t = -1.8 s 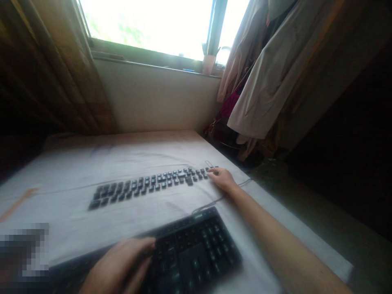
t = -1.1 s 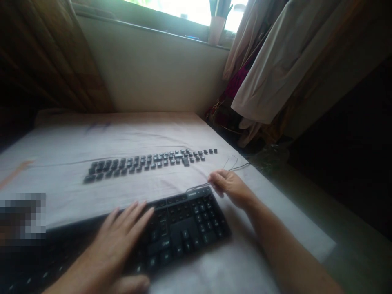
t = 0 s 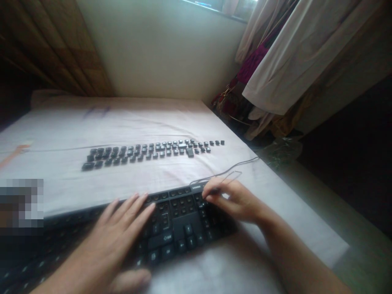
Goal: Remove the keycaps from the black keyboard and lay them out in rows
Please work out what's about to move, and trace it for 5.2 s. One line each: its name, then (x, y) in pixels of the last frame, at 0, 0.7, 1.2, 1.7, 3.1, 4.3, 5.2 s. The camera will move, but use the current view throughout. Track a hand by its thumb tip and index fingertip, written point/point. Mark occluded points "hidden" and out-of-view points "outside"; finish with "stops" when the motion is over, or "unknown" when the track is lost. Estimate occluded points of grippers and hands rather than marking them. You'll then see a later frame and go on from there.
wire keycap puller: (217, 189) (214, 190) (210, 193) (215, 189) (212, 198) (226, 147) (247, 151)
black keycap: hidden hidden hidden (201, 204) (184, 211) (214, 148) (215, 149)
left hand: (143, 267)/(156, 207) (143, 264)/(157, 207) (144, 265)/(156, 207) (144, 266)/(156, 208) (181, 215)/(183, 211) (165, 203)/(171, 186) (167, 243)/(177, 201)
right hand: (208, 197)/(204, 199) (205, 198)/(200, 201) (202, 199)/(199, 203) (208, 193)/(205, 197) (208, 199)/(199, 203) (216, 150)/(212, 147) (253, 137)/(228, 154)

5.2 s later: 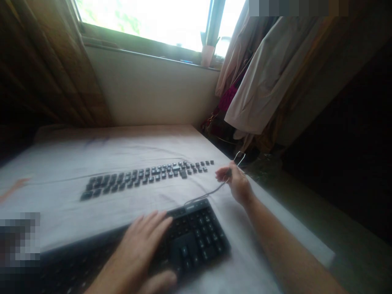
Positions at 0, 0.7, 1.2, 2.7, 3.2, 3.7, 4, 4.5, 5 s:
wire keycap puller: (230, 171) (215, 199) (216, 211) (212, 204) (199, 230) (197, 229) (200, 221) (193, 247) (217, 186)
black keycap: hidden (202, 219) (202, 219) (192, 220) (171, 242) (168, 240) (167, 236) (167, 239) (201, 185)
left hand: (165, 269)/(173, 222) (147, 292)/(164, 228) (149, 288)/(166, 231) (162, 275)/(168, 223) (169, 251)/(177, 241) (169, 245)/(174, 240) (168, 235)/(169, 235) (171, 234)/(170, 231) (155, 239)/(155, 212)
right hand: (232, 159)/(216, 173) (208, 205)/(206, 206) (204, 220)/(202, 223) (200, 211)/(195, 217) (184, 240)/(176, 241) (183, 241)/(174, 243) (189, 228)/(182, 237) (173, 250)/(168, 235) (204, 190)/(202, 184)

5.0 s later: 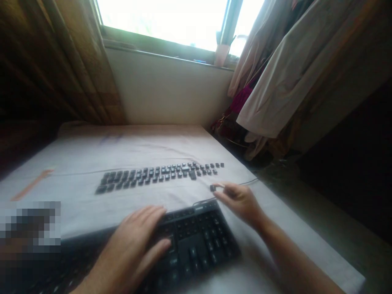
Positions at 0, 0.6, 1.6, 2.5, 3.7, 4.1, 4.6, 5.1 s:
wire keycap puller: (228, 190) (232, 172) (234, 182) hidden (224, 163) (215, 171) (213, 168) (214, 168)
black keycap: (213, 188) (221, 170) (220, 169) (220, 169) (219, 169) hidden hidden hidden
left hand: (165, 239)/(166, 212) (162, 247)/(163, 215) (166, 255)/(169, 222) (157, 252)/(166, 221) (162, 255)/(169, 221) (164, 253)/(171, 220) stops
right hand: (215, 193)/(212, 187) (220, 171)/(221, 169) (229, 180)/(227, 179) unknown

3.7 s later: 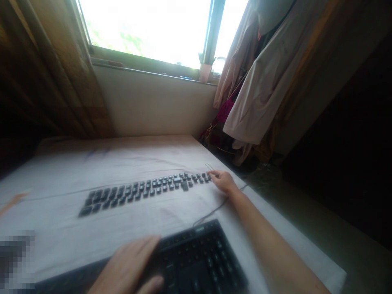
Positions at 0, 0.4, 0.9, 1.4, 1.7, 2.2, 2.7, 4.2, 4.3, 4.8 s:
wire keycap puller: (214, 171) (206, 180) (205, 177) (205, 178) (207, 177) (217, 179) (218, 177) (233, 181) (235, 195) (232, 213)
right hand: (206, 177)/(206, 175) (200, 183)/(195, 179) (198, 182)/(196, 180) (197, 184)/(195, 181) (201, 180)/(198, 175) (210, 181)/(205, 179) (210, 178)/(210, 175) (234, 167)/(217, 179) (236, 179)/(220, 196) (225, 216)/(223, 217)

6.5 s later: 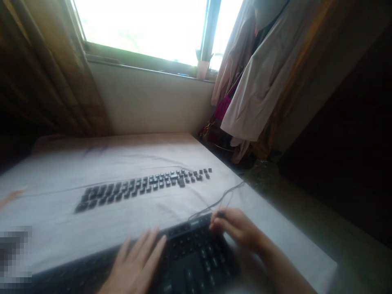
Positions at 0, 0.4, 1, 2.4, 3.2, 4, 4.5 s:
wire keycap puller: (220, 214) (227, 203) (210, 176) (232, 180) (230, 179) (232, 171) hidden
right hand: (214, 218)/(213, 227) (222, 204)/(220, 211) (199, 177)/(197, 174) (228, 183)/(229, 178) (226, 179)/(226, 176) (228, 177)/(230, 173) unknown

